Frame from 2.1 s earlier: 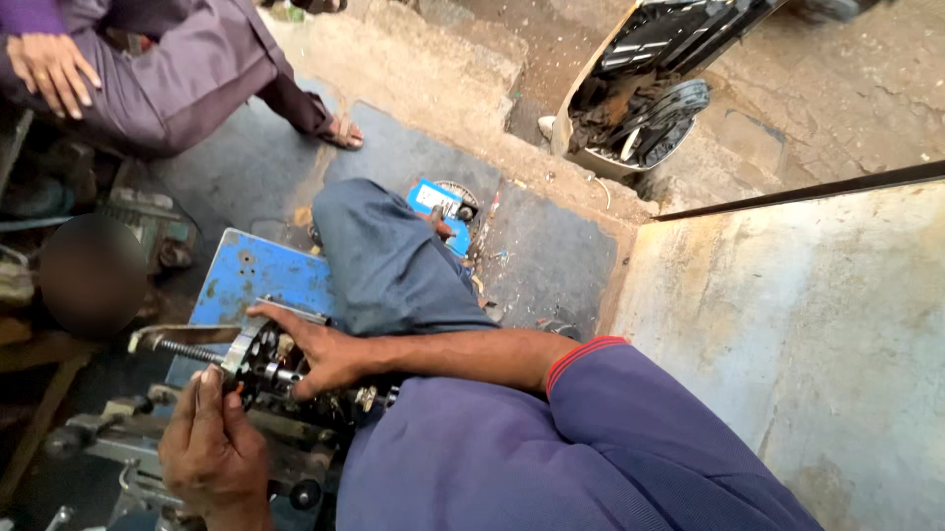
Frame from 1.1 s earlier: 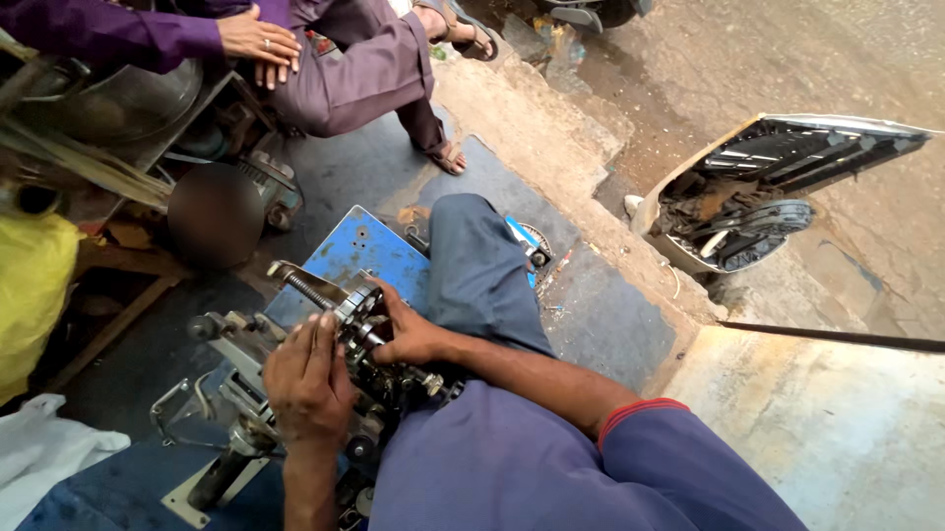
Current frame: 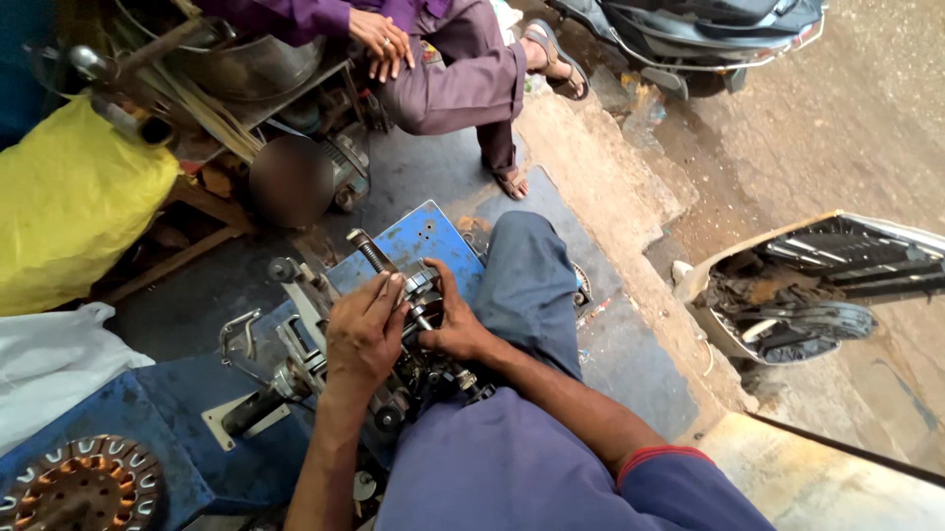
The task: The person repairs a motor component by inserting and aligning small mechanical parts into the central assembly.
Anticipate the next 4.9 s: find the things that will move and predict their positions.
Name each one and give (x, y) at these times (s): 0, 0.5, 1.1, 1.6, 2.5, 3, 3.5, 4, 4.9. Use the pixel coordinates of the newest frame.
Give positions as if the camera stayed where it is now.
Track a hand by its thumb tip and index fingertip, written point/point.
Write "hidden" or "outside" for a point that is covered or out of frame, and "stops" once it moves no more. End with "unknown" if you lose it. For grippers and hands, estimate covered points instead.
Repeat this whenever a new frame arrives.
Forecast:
slotted metal stator on shaft: (409, 292) (402, 294) (408, 292) (412, 290) (422, 268) (412, 274) (415, 274) (423, 269) (390, 291)
left hand: (406, 305)/(398, 273) (374, 328)/(365, 299) (382, 330)/(376, 299) (388, 319)/(386, 289) (423, 287)/(421, 256) (383, 315)/(378, 286) (409, 315)/(398, 273) (422, 288)/(417, 251) (389, 324)/(371, 291)
right hand: (423, 338)/(429, 260) (418, 339)/(429, 257) (426, 338)/(426, 262) (425, 334)/(423, 259) (427, 317)/(437, 242) (428, 321)/(431, 244) (425, 322)/(430, 244) (424, 321)/(429, 244) (600, 344)/(728, 237)

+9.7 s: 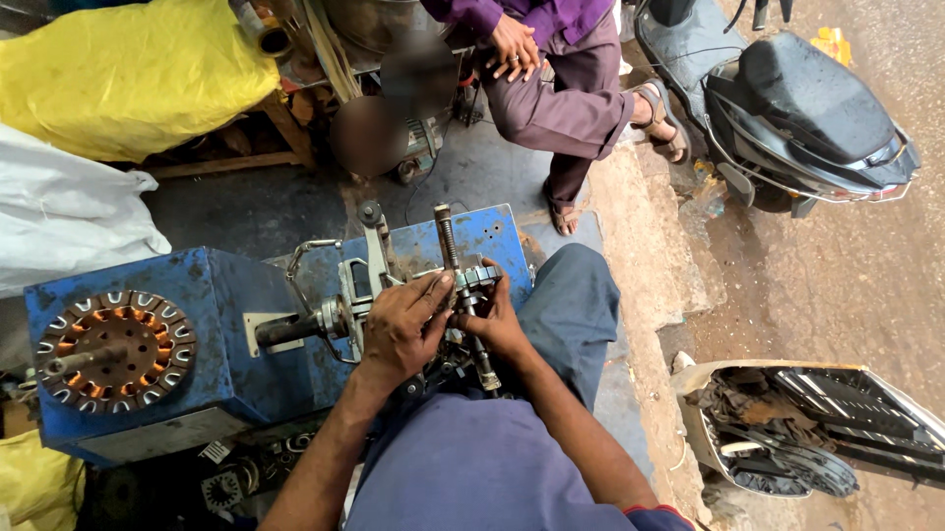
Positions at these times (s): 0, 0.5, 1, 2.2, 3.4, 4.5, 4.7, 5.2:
slotted metal stator on shaft: (467, 277) (466, 278) (466, 278) (471, 279) (487, 275) (493, 274) (506, 285) (501, 282)
left hand: (446, 314)/(450, 275) (445, 313)/(449, 276) (445, 315)/(449, 276) (446, 306)/(447, 271) (480, 300)/(494, 263) (474, 314)/(487, 272) (503, 306)/(518, 270) (500, 309)/(513, 269)

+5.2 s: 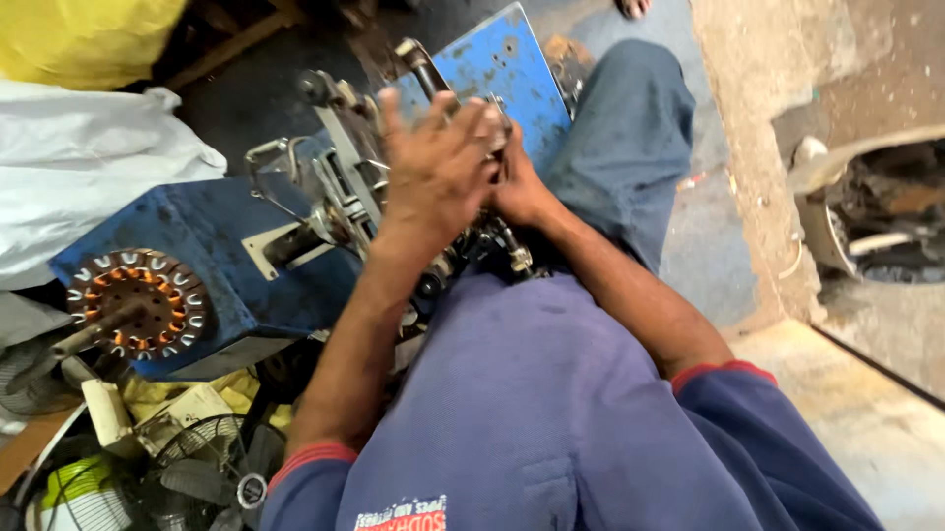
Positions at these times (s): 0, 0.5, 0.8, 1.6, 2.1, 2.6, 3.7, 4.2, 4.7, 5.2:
slotted metal stator on shaft: (490, 130) (472, 121) (480, 133) (468, 153) (468, 141) (476, 144) (448, 153) (444, 152) stops
left hand: (483, 171)/(484, 113) (453, 188)/(442, 125) (465, 180)/(469, 128) (444, 198)/(445, 156) (456, 184)/(455, 139) (464, 171)/(465, 129) (410, 197)/(392, 151) stops
right hand: (469, 179)/(493, 112) (467, 178)/(483, 102) (464, 192)/(470, 124) (462, 200)/(470, 143) (454, 196)/(454, 141) (454, 194)/(453, 147) (453, 196)/(461, 135) (455, 196)/(480, 109) (450, 198)/(457, 134) (451, 198)/(460, 135)

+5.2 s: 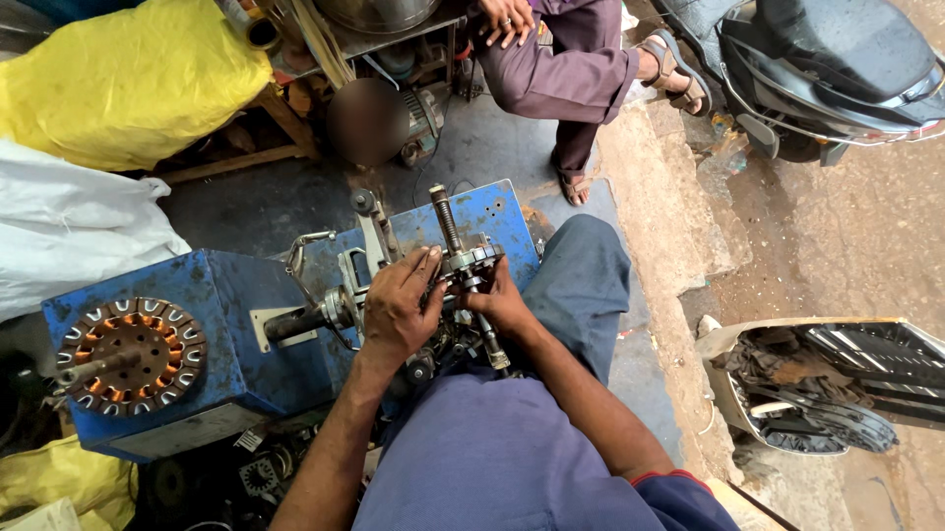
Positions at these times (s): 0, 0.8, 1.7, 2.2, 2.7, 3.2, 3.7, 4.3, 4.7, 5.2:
left hand: (442, 286)/(435, 249) (442, 287)/(435, 248) (462, 295)/(465, 257) (458, 295)/(463, 252) (452, 294)/(455, 251) (448, 290)/(448, 251) (443, 287)/(458, 252) (444, 290)/(453, 250) (455, 289)/(449, 256) (455, 291)/(453, 257)

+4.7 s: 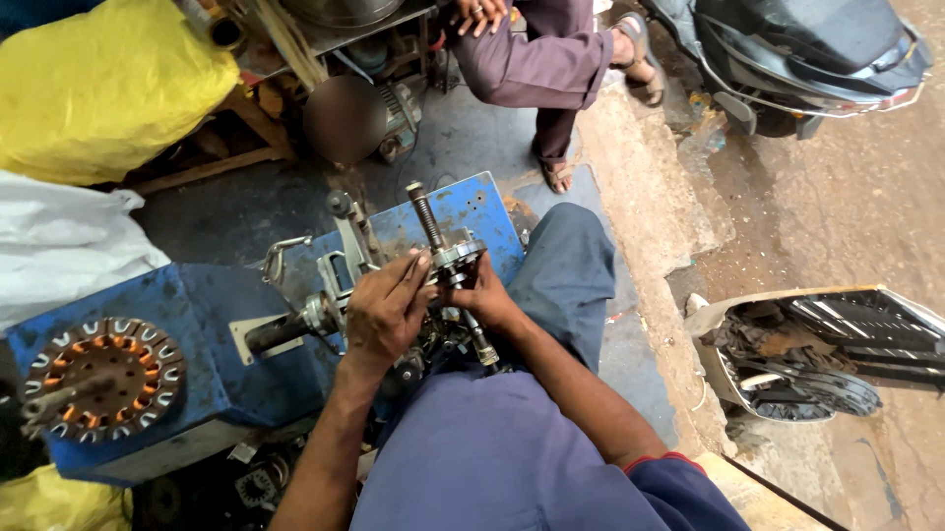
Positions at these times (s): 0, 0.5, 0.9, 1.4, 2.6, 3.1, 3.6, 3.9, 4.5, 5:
slotted metal stator on shaft: (453, 257) (453, 258) (453, 258) (455, 258) (458, 262) (468, 251) (492, 248) (478, 260) (468, 265) (468, 262)
left hand: (433, 289)/(425, 256) (434, 291)/(429, 257) (435, 291)/(428, 258) (436, 293)/(430, 258) (435, 292)/(432, 261) (466, 271)/(471, 239) (489, 260)/(504, 236) (458, 277)/(467, 253) (440, 290)/(445, 265) (455, 284)/(460, 259)
right hand: (440, 296)/(447, 255) (441, 299)/(446, 255) (442, 299)/(452, 254) (443, 299)/(452, 254) (448, 300)/(456, 252) (449, 306)/(464, 245) (467, 296)/(484, 241) (466, 305)/(481, 243) stops

